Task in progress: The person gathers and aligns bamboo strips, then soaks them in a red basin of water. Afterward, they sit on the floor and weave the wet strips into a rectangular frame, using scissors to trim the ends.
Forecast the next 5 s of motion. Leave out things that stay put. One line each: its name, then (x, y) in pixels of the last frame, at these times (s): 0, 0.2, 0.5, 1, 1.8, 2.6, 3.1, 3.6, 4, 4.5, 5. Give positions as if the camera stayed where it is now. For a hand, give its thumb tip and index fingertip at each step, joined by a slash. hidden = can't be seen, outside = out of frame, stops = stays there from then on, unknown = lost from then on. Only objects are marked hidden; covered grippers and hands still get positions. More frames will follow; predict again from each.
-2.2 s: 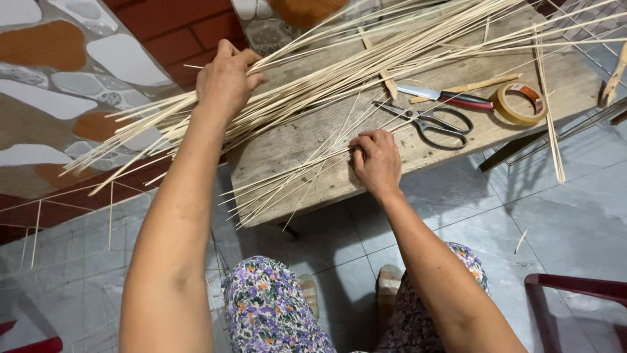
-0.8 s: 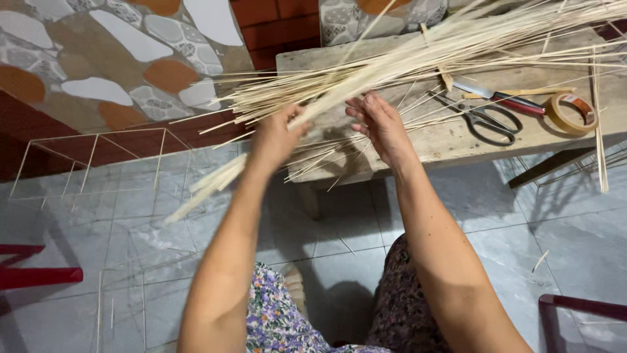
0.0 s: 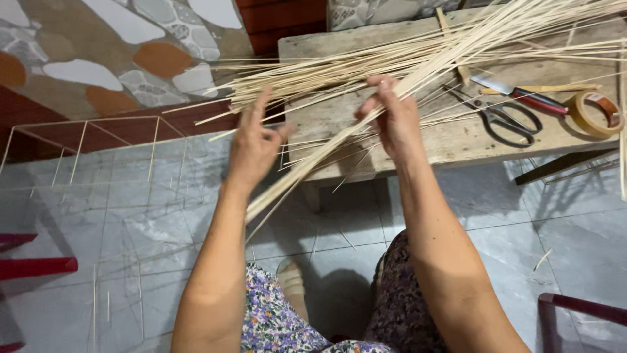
bundle of bamboo strips: (416, 78) (416, 84) (390, 87) (298, 101) (322, 162) (329, 168) (317, 165) (323, 162) (391, 150) (400, 205) (375, 268)
left hand: (292, 130)/(268, 90) (263, 117)/(251, 96) (335, 154)/(329, 133) (292, 143)/(304, 145) (315, 212)/(319, 216) (316, 213)/(314, 216) (315, 211)/(314, 213) (319, 212)/(315, 219) (313, 217)/(296, 208) (250, 192)/(267, 179) (265, 207)/(290, 204)
right hand: (382, 84)/(369, 81) (386, 85)/(372, 84) (344, 111)/(335, 107) (353, 114)/(340, 96) (283, 182)/(270, 173) (275, 186)/(264, 195) (268, 185)/(260, 190) (270, 181)/(262, 189) (477, 111)/(459, 136) (566, 206)/(565, 221) (491, 277)/(485, 277)

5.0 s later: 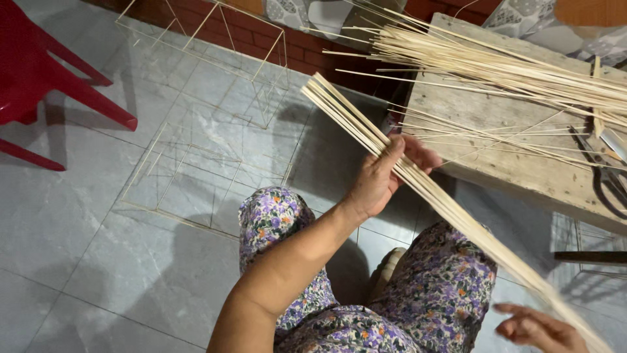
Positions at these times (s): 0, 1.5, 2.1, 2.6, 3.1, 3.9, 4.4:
bundle of bamboo strips: (480, 235) (456, 264) (463, 265) (483, 249) (484, 244) (463, 229) (450, 230)
left hand: (398, 141)/(420, 150) (430, 195)/(441, 217) (436, 205)/(448, 208) (381, 162)/(389, 122) (382, 144)/(405, 111) (390, 143)/(406, 142) (354, 123)/(368, 125)
right hand: (520, 311)/(507, 311) (362, 109)/(346, 116) (402, 188)/(402, 173) (438, 177)/(427, 183) (433, 181)/(425, 189) (420, 179)/(420, 191) (409, 197)/(406, 172)

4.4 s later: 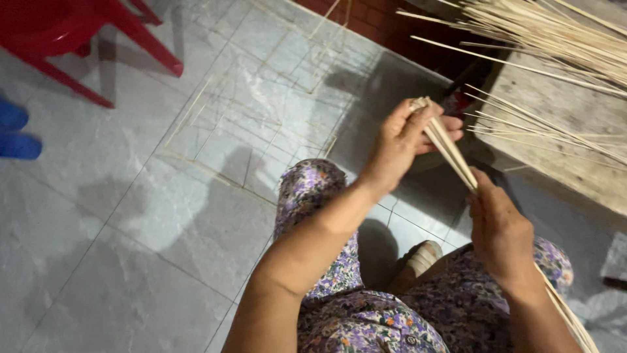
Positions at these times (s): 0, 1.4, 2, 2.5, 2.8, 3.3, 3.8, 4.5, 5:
bundle of bamboo strips: (514, 245) (569, 299) (540, 285) (531, 302) (528, 294) (556, 305) (598, 257) (545, 178) (516, 154)
rectangular bamboo stick frame: (245, 139) (244, 139) (332, 115) (380, 185) (386, 206) (420, 219) (392, 189) (349, 165) (298, 165)
left hand: (425, 105)/(439, 108) (250, 111)/(255, 100) (321, 31)/(323, 29) (305, 129)/(320, 124) (325, 181)/(339, 162) (342, 201)/(357, 196) (309, 184)/(330, 178) (255, 180)/(275, 174) (197, 168)/(215, 163)
right hand: (469, 198)/(473, 170) (498, 229)/(499, 200) (488, 227)/(478, 198) (459, 239)/(444, 203) (472, 231)/(451, 209) (509, 241)/(490, 212) (619, 169)/(595, 151) (497, 99)/(487, 89) (411, 51)/(416, 55)

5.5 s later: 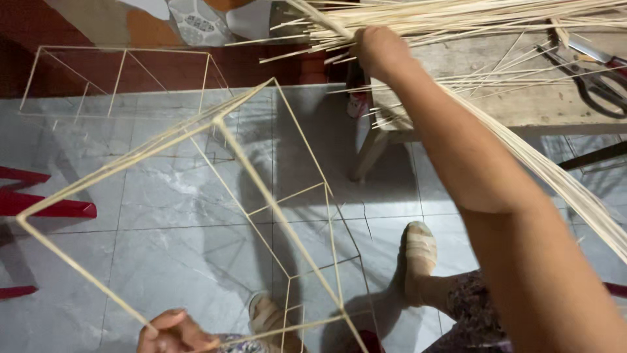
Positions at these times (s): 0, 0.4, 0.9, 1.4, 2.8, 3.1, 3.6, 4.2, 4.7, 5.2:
bundle of bamboo strips: (480, 116) (549, 165) outside outside outside outside outside outside outside outside
rectangular bamboo stick frame: (255, 255) (283, 258) (372, 344) (395, 350) (385, 339) (383, 338) (383, 337) (378, 327) stops
left hand: (173, 327)/(182, 307) (212, 307)/(229, 285) (298, 349)/(318, 321) outside/(350, 337) outside/(344, 329) outside/(344, 328) outside/(343, 326) outside outside outside
right hand: (351, 51)/(362, 50) (450, 90)/(453, 114) (483, 327)/(461, 302) (530, 348)/(526, 331) outside outside/(478, 351) outside/(474, 349) outside outside outside

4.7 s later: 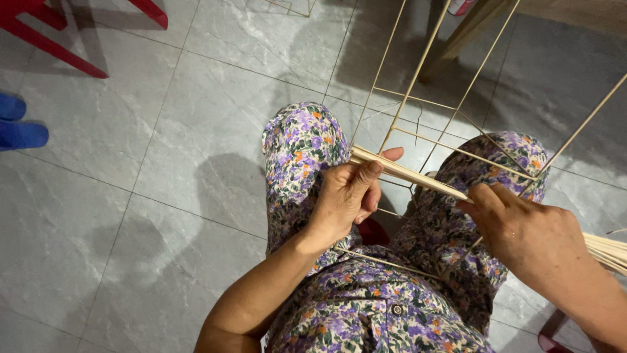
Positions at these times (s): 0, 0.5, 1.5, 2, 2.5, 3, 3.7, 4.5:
bundle of bamboo strips: (578, 243) (577, 244) (620, 235) (615, 229) (611, 228) (559, 215) (452, 201) (399, 221)
rectangular bamboo stick frame: (439, 123) (440, 123) (450, 124) (447, 124) (435, 126) (439, 121) (408, 109) (457, 132)
left hand: (374, 165)/(397, 154) (375, 154)/(380, 189) (371, 152)/(394, 163) (376, 156)/(397, 157) (355, 198)/(335, 169) (410, 239)/(408, 209) (400, 186)/(406, 138) (353, 199)/(367, 155)
right hand: (465, 210)/(491, 208) (467, 213)/(484, 207) (517, 220)/(503, 200) (517, 213)/(505, 200) (509, 205)/(498, 195) (489, 220)/(479, 213) (412, 227)/(399, 208) (422, 232)/(423, 199)

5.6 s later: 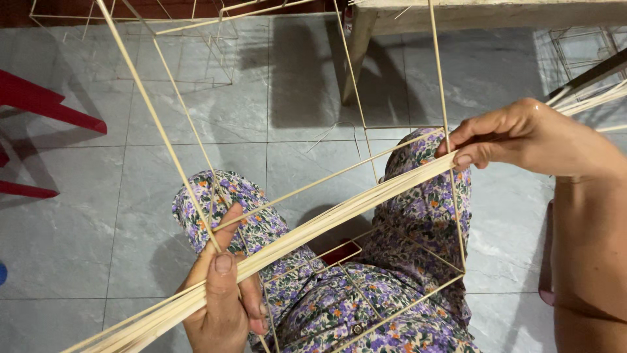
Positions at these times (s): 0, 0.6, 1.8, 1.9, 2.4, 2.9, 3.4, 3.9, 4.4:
bundle of bamboo strips: (343, 212) (430, 184) (319, 152) (305, 162) (322, 183) (328, 193) (325, 191) (327, 189) (317, 178)
rectangular bamboo stick frame: (309, 162) (345, 133) (350, 133) (344, 136) (352, 152) (346, 158) (340, 160) (338, 159) (325, 154)
left hand: (220, 254)/(237, 215) (226, 171)/(221, 140) (360, 128)/(380, 118) (347, 139)/(370, 125) (294, 161)/(316, 145) (283, 164)/(300, 149) (277, 164)/(294, 150) (277, 162)/(291, 150) (267, 157)/(279, 145)
right hand: (464, 158)/(442, 149) (489, 166)/(472, 160) (366, 155)/(355, 155) (355, 168)/(347, 167) (407, 191)/(398, 182) (440, 212)/(429, 199) (438, 206)/(430, 193) (434, 204)/(432, 198) (418, 183)/(416, 180)

